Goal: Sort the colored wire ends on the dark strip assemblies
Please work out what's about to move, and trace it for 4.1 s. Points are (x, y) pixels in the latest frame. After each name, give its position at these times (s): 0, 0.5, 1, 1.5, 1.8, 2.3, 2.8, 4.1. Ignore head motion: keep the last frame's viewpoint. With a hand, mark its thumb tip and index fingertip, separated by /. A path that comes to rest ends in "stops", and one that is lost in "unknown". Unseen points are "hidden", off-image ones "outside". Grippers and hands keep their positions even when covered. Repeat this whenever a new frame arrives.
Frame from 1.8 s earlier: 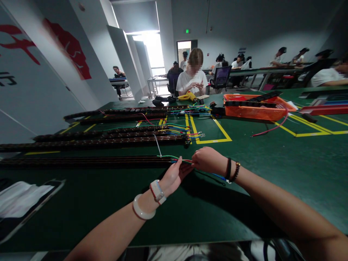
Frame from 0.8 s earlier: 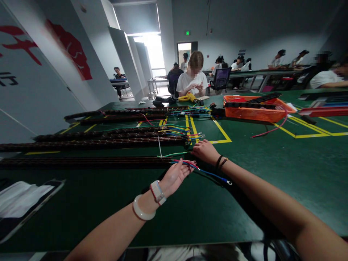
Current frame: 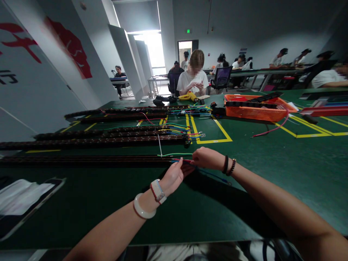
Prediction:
left hand: (184, 159)/(189, 161) (184, 160)/(191, 164) (186, 161)/(191, 164) (185, 161)/(191, 163) (186, 161)/(192, 164) (197, 167)/(199, 179) stops
right hand: (192, 161)/(197, 164) (191, 158)/(194, 159) (191, 159)/(195, 158) (194, 160)/(204, 165) (204, 177)/(199, 174) (204, 167)/(197, 169) (202, 167)/(198, 169) (188, 155)/(188, 157)

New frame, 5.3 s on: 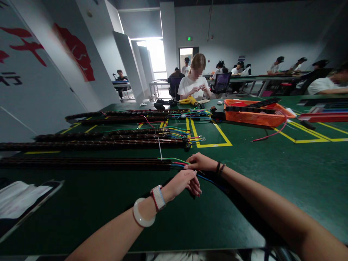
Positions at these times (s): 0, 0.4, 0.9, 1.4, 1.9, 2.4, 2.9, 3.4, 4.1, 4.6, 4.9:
left hand: (199, 170)/(200, 186) (193, 167)/(199, 177) (183, 161)/(187, 163) (184, 161)/(189, 162) (183, 161)/(189, 165) (185, 161)/(191, 164) stops
right hand: (185, 168)/(187, 169) (186, 166)/(187, 168) (186, 165)/(184, 163) (189, 163)/(190, 162) (194, 167)/(198, 167) (193, 154)/(196, 154) (193, 157)/(193, 153) (188, 159)/(195, 159) (192, 161)/(198, 162) stops

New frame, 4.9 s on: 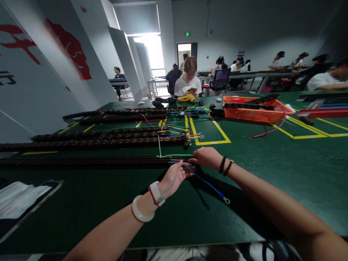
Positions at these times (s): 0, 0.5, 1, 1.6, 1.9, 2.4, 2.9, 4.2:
dark straight strip assembly with colored wires and white tie: (95, 162) (94, 162) (95, 163) (94, 162) (94, 163) (94, 163) (92, 166) (100, 154)
left hand: (184, 161)/(190, 164) (184, 161)/(190, 164) (197, 169)/(199, 185) (199, 169)/(199, 183) (199, 169)/(199, 183) (199, 172)/(198, 183) (106, 168)/(99, 162) (113, 157)/(103, 156)
right hand: (190, 160)/(198, 161) (197, 175)/(199, 174) (200, 170)/(199, 171) (202, 163)/(205, 165) (200, 149)/(206, 151) (196, 145)/(197, 151) (187, 160)/(190, 161) (189, 151)/(194, 154)

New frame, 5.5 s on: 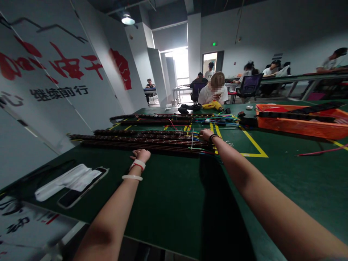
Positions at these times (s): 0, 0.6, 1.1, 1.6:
black chain-like strip assembly with colored wires: (146, 133) (152, 129) (150, 123) (145, 122)
left hand: (145, 152)/(139, 150) (150, 146)/(143, 144) (149, 134)/(145, 133) (138, 124)/(152, 119)

